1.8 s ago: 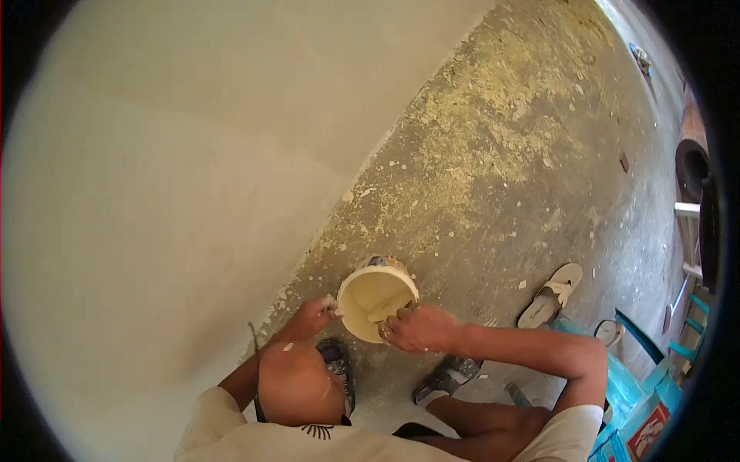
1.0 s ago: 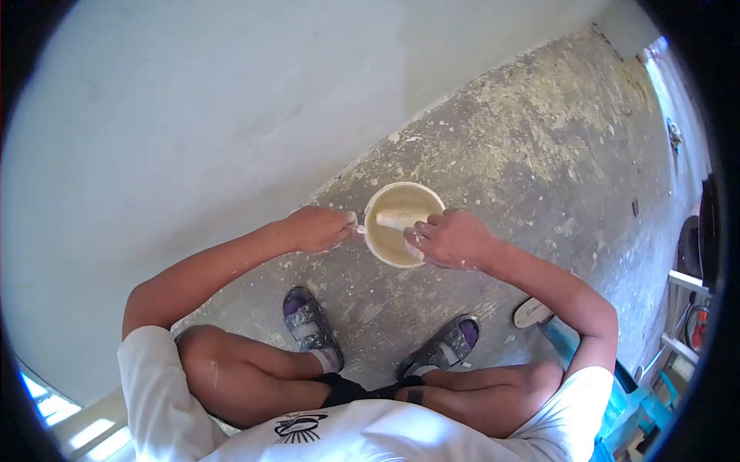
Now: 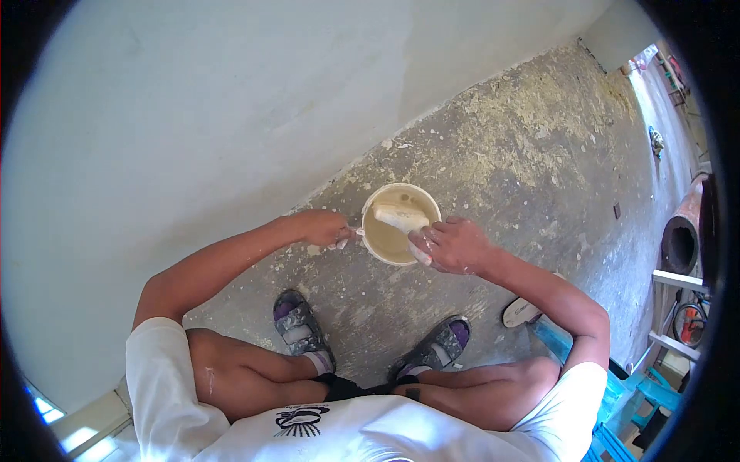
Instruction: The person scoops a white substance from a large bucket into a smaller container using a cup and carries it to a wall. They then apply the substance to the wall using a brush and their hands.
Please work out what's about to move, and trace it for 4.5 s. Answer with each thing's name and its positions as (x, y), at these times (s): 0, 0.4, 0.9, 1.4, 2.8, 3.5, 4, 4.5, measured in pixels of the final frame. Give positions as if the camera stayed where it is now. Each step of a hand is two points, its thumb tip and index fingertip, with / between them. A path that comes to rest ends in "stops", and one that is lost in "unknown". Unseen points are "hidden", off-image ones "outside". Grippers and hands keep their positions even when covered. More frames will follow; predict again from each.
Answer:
wide paint-covered brush: (405, 219) (408, 209) (418, 209) (436, 223) (424, 223) (411, 227) (419, 249) (440, 226)
left hand: (349, 239)/(346, 241) (347, 258)/(345, 259) (342, 266)/(328, 263) (326, 250)/(314, 247) (317, 202)/(306, 194) unknown
right hand: (427, 255)/(414, 234) (430, 243)/(416, 223) (440, 225)/(444, 207) (473, 207)/(467, 211) (453, 227)/(439, 207) (435, 244)/(434, 224) (441, 276)/(448, 261) (513, 271)/(501, 251)

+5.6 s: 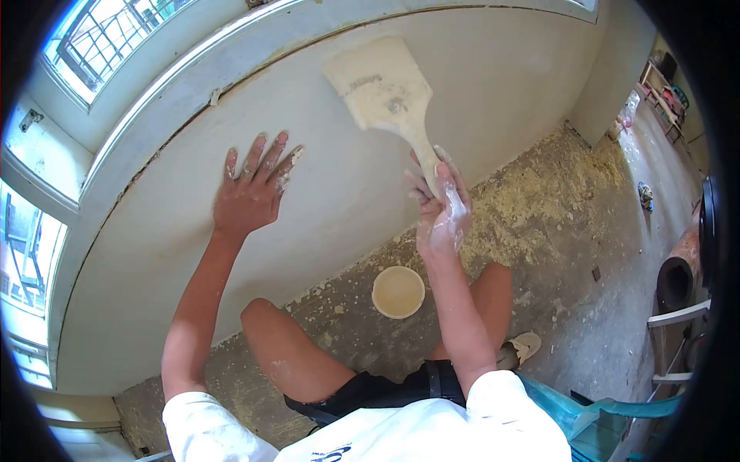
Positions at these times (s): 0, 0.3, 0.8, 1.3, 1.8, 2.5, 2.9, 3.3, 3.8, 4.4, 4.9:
wide paint-covered brush: (393, 102) (390, 155) (395, 163) (398, 191) (411, 171) (441, 148) (427, 203) (516, 83) (431, 229) (415, 236) (432, 222)
right hand: (446, 167)/(437, 150) (426, 203)/(423, 192) (407, 208)/(417, 200) (410, 231)/(420, 223) (431, 204)/(439, 193) (476, 171)/(475, 165) (449, 210)/(449, 208) (537, 110)/(526, 94) (443, 247)/(444, 249) (425, 248)/(430, 249) (446, 244)/(448, 243)

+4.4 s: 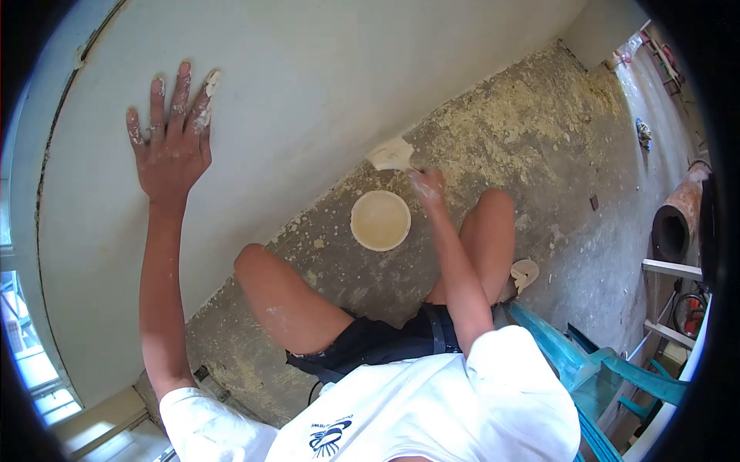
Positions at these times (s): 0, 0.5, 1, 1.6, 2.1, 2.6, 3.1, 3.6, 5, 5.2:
wide paint-covered brush: (394, 156) (413, 139) (379, 150) (378, 160) (394, 208) (388, 221) (385, 222) stops
left hand: (199, 114)/(205, 85) (189, 117)/(203, 87) (193, 113)/(196, 87) (193, 112)/(195, 88) (190, 112)/(188, 89) (191, 111)/(191, 88) (190, 112)/(190, 92) (189, 114)/(192, 90) (180, 118)/(166, 105) (192, 112)/(178, 94)
right hand: (407, 169)/(414, 170) (433, 165)/(435, 163) (392, 156)/(394, 157) (392, 168)/(394, 168) (428, 226)/(428, 222) (406, 233)/(411, 230) (414, 241)/(417, 236) (414, 238)/(414, 234) (387, 175)/(379, 163) (390, 177)/(377, 169)

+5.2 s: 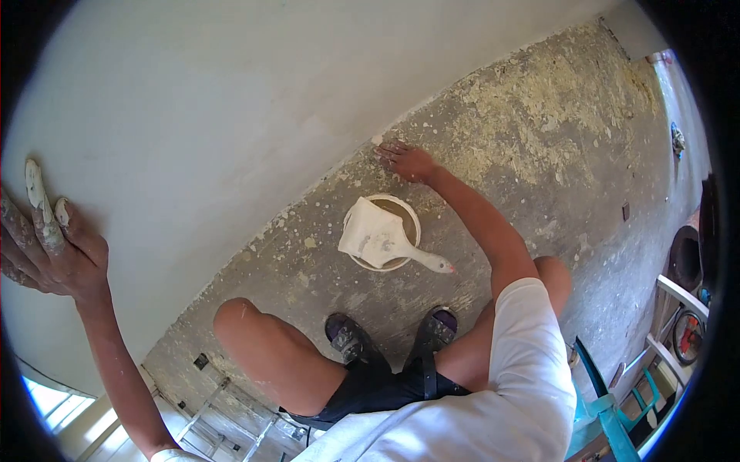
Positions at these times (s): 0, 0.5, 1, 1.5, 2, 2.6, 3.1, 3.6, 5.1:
small white paint bucket: (383, 233) (383, 233) (383, 233) (383, 233) (383, 232) (400, 232) (444, 232) stops
wide paint-covered brush: (383, 238) (383, 238) (383, 238) (383, 238) (383, 238) (399, 235) (448, 234) stops
left hand: (57, 196)/(35, 179) (56, 194)/(30, 163) (61, 196)/(20, 171) (63, 199)/(24, 161) (63, 194)/(43, 158) unknown
right hand: (397, 167)/(381, 155) (390, 169)/(380, 156) (384, 183)/(374, 166) (399, 162)/(400, 150) (415, 216)/(416, 216) (436, 224)/(438, 220) (480, 225)/(480, 219) (345, 224)/(356, 191) (345, 180)/(361, 162)

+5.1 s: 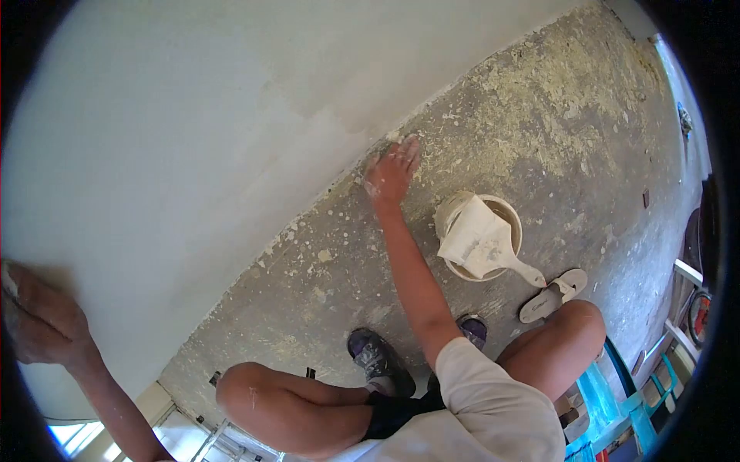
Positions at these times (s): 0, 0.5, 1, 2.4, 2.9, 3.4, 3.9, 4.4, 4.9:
wide paint-covered brush: (484, 243) (484, 243) (484, 243) (474, 240) (515, 17) hidden hidden outside hidden
right hand: (359, 183)/(376, 162) (365, 195)/(374, 176) (309, 307)/(316, 293) (495, 307)/(503, 294) unknown

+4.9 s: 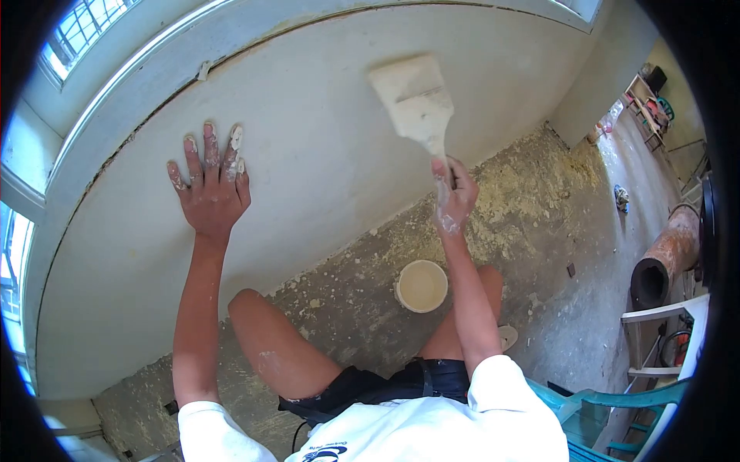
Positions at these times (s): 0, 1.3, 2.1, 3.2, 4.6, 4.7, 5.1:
wide paint-covered brush: (420, 107) (371, 125) (457, 57) (473, 88) (374, 220) (375, 202) (408, 133)
right hand: (436, 154)/(438, 155) (389, 175)/(396, 174) (461, 117)/(462, 124) (478, 135)/(478, 142) (390, 225)/(386, 230) (401, 205)/(393, 209) (426, 188)/(421, 188)

